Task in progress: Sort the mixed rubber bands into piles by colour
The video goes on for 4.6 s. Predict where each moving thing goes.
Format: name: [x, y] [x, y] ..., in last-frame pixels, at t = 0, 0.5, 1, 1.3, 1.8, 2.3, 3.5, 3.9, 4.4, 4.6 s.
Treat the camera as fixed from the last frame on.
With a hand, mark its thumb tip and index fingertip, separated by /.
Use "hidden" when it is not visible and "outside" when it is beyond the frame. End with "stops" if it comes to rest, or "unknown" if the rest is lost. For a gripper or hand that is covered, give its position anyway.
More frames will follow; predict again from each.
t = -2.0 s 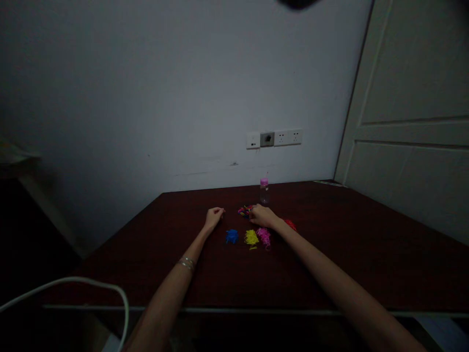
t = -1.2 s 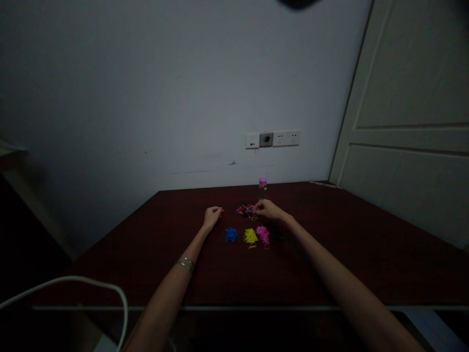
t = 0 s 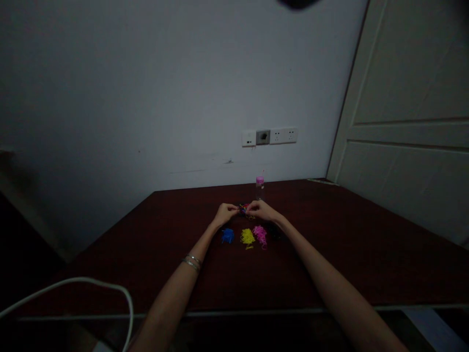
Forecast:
blue rubber band: [244, 212] [236, 227] [229, 233] hidden hidden hidden hidden hidden hidden hidden
black rubber band: hidden hidden hidden hidden hidden [237, 217] [254, 220] [265, 216] [269, 225] hidden
left hand: [239, 212]/[239, 210] [229, 207]/[228, 204] [225, 206]/[226, 205] [230, 212]/[230, 212] [240, 218]/[237, 218] [236, 217]/[235, 217] [253, 223]/[254, 223] [248, 213]/[247, 214] [237, 210]/[239, 211] [236, 210]/[238, 211]
right hand: [247, 213]/[246, 215] [239, 227]/[238, 229] [233, 234]/[230, 233] [253, 207]/[252, 208] [276, 206]/[274, 207] [276, 207]/[273, 207] [255, 218]/[254, 221] [266, 215]/[266, 217] [272, 223]/[271, 225] [274, 222]/[272, 223]

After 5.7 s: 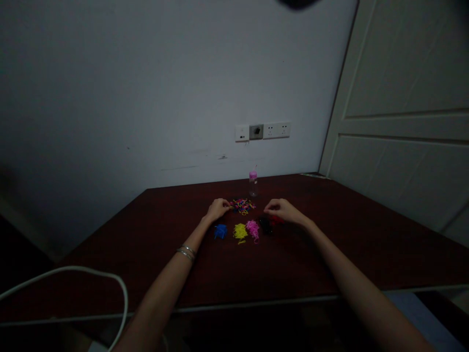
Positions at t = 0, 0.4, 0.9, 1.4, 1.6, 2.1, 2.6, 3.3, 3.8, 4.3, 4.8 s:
yellow rubber band: hidden [227, 203] [239, 224] [238, 226] hidden hidden hidden hidden hidden hidden hidden
pink rubber band: hidden hidden hidden hidden hidden [254, 206] [254, 204] [253, 220] hidden hidden hidden
left hand: [230, 208]/[230, 207] [226, 204]/[226, 204] [238, 225]/[239, 223] [237, 227]/[239, 225] [234, 218]/[235, 217] [228, 209]/[227, 209] [228, 209]/[227, 210] [229, 210]/[228, 210] [227, 210]/[227, 211] [230, 212]/[229, 213] [235, 212]/[232, 213]
right hand: [266, 212]/[265, 213] [266, 212]/[265, 213] [266, 213]/[265, 214] [266, 213]/[264, 214] [266, 208]/[263, 209] [257, 208]/[256, 207] [257, 204]/[257, 204] [256, 218]/[255, 219] [257, 221]/[256, 222] [264, 217]/[262, 217] [264, 217]/[262, 218]

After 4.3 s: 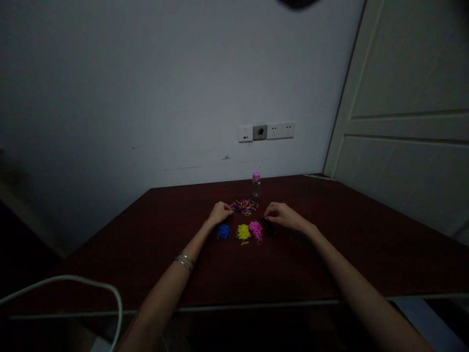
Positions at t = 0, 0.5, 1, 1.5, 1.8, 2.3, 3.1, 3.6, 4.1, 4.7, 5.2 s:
blue rubber band: hidden [237, 212] [230, 216] [224, 226] hidden hidden hidden hidden hidden hidden hidden
yellow rubber band: hidden hidden hidden hidden hidden [251, 213] [250, 210] [244, 225] hidden hidden hidden
left hand: [233, 212]/[232, 213] [238, 213]/[235, 213] [228, 214]/[230, 216] [222, 225]/[224, 225] [223, 211]/[224, 212] [222, 204]/[223, 207] [222, 206]/[224, 207] [222, 207]/[224, 208] [229, 210]/[229, 211] [247, 213]/[247, 213] [244, 211]/[244, 212]
right hand: [267, 218]/[265, 218] [268, 218]/[265, 218] [268, 218]/[265, 220] [265, 219]/[263, 221] [260, 216]/[258, 215] [253, 214]/[254, 215] [252, 211]/[252, 212] [249, 225]/[247, 225] [266, 205]/[264, 206] [270, 207]/[267, 208] [270, 207]/[267, 208]

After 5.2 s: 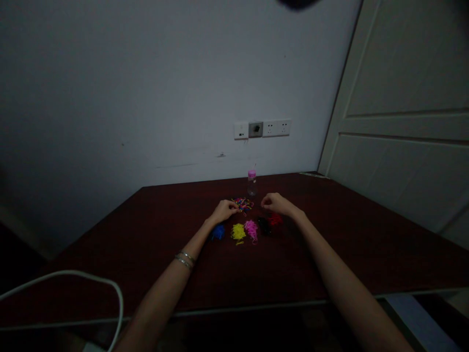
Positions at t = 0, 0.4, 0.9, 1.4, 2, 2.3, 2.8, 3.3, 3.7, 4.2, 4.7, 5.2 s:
yellow rubber band: [242, 211] [237, 223] hidden hidden hidden hidden hidden hidden hidden hidden hidden hidden
yellow rubber band: hidden hidden hidden hidden hidden hidden hidden hidden [225, 206] [233, 217] [235, 224] hidden
left hand: [239, 211]/[239, 211] [235, 222]/[236, 222] [235, 226]/[237, 224] [240, 224]/[242, 226] [238, 224]/[240, 226] [232, 215]/[234, 217] [222, 210]/[223, 208] [226, 209]/[227, 208] [224, 207]/[225, 207] [229, 215]/[231, 216] [234, 224]/[236, 224] [229, 204]/[227, 211]
right hand: [265, 207]/[262, 208] [261, 210]/[258, 211] [248, 215]/[246, 215] [250, 214]/[248, 215] [254, 222]/[251, 225] [255, 217]/[252, 219] [259, 214]/[256, 216] [259, 214]/[255, 217] [259, 214]/[255, 216] [260, 214]/[256, 216] [260, 212]/[257, 215] [262, 205]/[257, 203]

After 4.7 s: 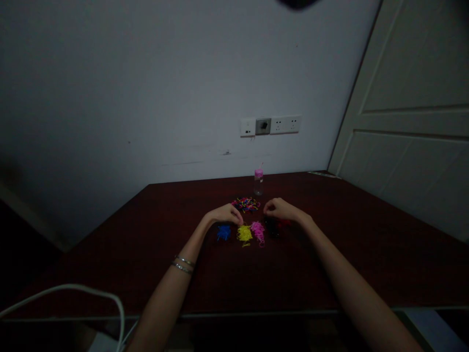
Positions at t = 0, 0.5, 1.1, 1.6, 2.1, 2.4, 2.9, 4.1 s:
left hand: [242, 225]/[243, 225] [236, 204]/[233, 211] [225, 197]/[225, 206] [225, 198]/[226, 206] [225, 199]/[226, 207] [226, 199]/[226, 207] [246, 204]/[245, 201] [248, 206]/[246, 207]
right hand: [268, 213]/[265, 215] [269, 205]/[264, 203] [264, 204]/[260, 204] [266, 204]/[264, 205] [269, 203]/[267, 204] [268, 205]/[266, 207] [261, 201]/[259, 202] [263, 206]/[259, 207]

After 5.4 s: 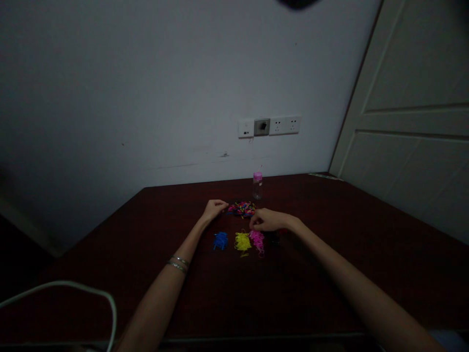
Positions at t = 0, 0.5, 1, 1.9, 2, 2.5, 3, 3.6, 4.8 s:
yellow rubber band: hidden hidden hidden hidden hidden [257, 213] [258, 208] [257, 208] [243, 227]
right hand: [256, 228]/[251, 231] [256, 231]/[251, 235] [257, 230]/[251, 234] [261, 209]/[258, 209] [260, 209]/[258, 210] [259, 213]/[258, 213] [260, 209]/[259, 210] [261, 209]/[260, 209] [267, 208]/[266, 210]

